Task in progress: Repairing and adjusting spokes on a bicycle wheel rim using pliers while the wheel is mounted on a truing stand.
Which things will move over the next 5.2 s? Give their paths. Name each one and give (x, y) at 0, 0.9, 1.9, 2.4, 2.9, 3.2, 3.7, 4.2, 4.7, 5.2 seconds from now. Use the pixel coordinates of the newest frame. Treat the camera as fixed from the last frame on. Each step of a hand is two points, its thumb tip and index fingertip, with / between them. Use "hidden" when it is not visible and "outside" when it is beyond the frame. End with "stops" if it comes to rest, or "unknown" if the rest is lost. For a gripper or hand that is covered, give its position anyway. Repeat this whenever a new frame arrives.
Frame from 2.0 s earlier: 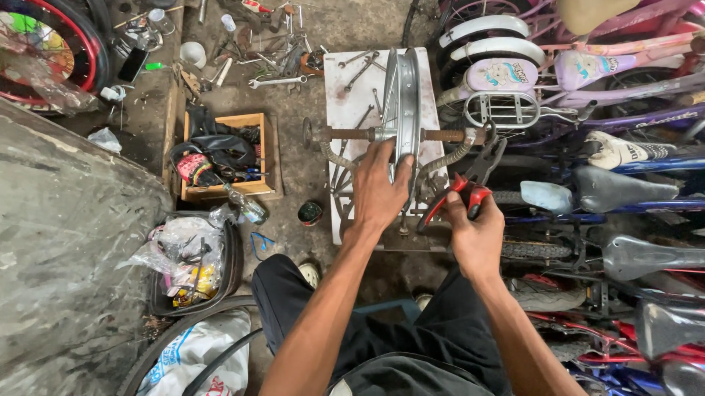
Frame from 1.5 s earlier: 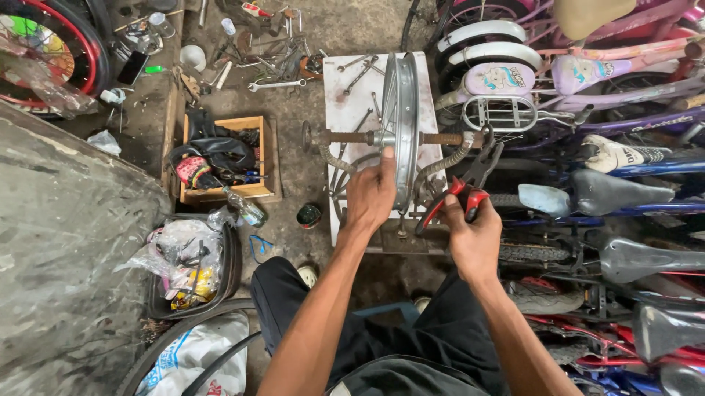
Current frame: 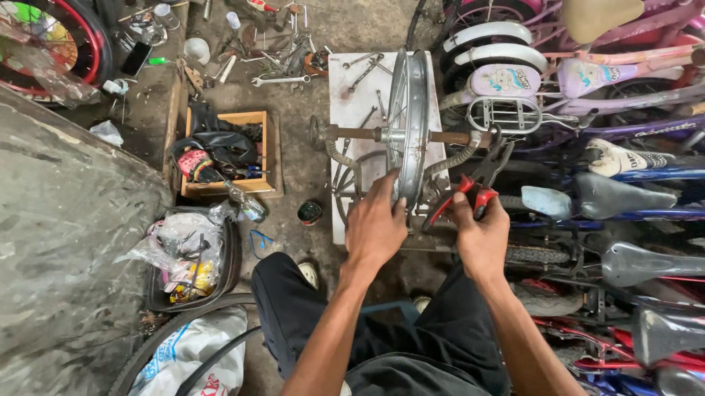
red-handled pliers: (478, 184) (481, 185) (473, 163) (460, 155) (461, 146) (463, 143) (463, 148) (466, 148) (469, 148) (469, 163)
left hand: (401, 202)/(393, 168) (406, 199)/(399, 185) (405, 197)/(403, 181) (407, 198)/(403, 185) (407, 196)/(403, 182) (408, 197)/(405, 184) (407, 197)/(404, 184) (409, 198)/(405, 183) (406, 199)/(405, 188) (406, 200)/(405, 191)
right hand: (459, 195)/(460, 189) (461, 196)/(462, 192) (481, 182)/(486, 153) (492, 178)/(481, 148) (504, 176)/(482, 139) (501, 169)/(483, 133) (493, 181)/(478, 134) (477, 156)/(497, 167) (509, 162)/(510, 166) (490, 175)/(496, 167)

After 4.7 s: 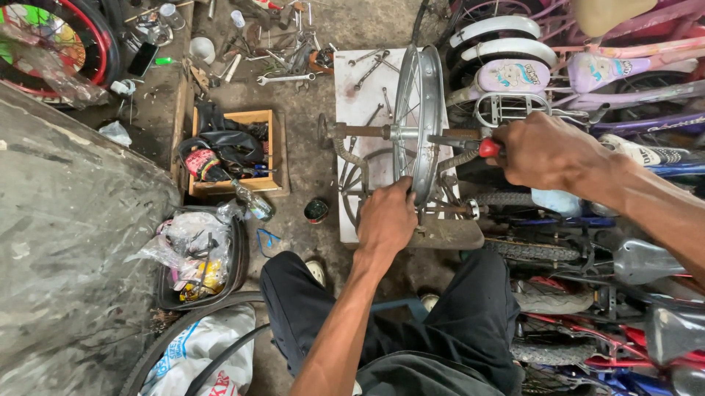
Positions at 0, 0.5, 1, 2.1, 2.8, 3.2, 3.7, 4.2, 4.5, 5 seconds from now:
red-handled pliers: (475, 145) (475, 160) (497, 186) (491, 192) stops
left hand: (412, 197)/(410, 186) (412, 198)/(411, 189) (414, 195)/(407, 179) (395, 214)/(402, 193) (420, 165)/(401, 147) (419, 183)/(407, 166) (421, 173)/(409, 167) (422, 169)/(408, 155) (424, 171)/(417, 158) (423, 173)/(407, 160)
right hand: (516, 160)/(517, 163) (496, 173)/(503, 164) (478, 200)/(472, 193) (475, 202)/(467, 199) stops

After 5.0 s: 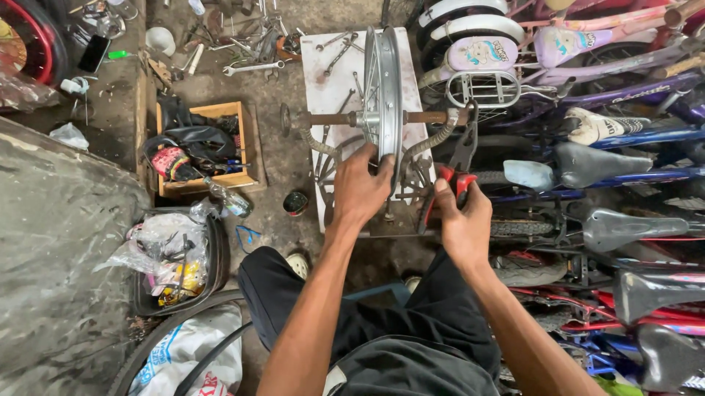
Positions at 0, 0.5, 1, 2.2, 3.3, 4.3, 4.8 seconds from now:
left hand: (392, 160)/(376, 148) (388, 151)/(375, 140) (392, 160)/(381, 156) (391, 150)/(374, 124) (391, 150)/(373, 122) (386, 182)/(381, 165) (385, 183)/(384, 170)

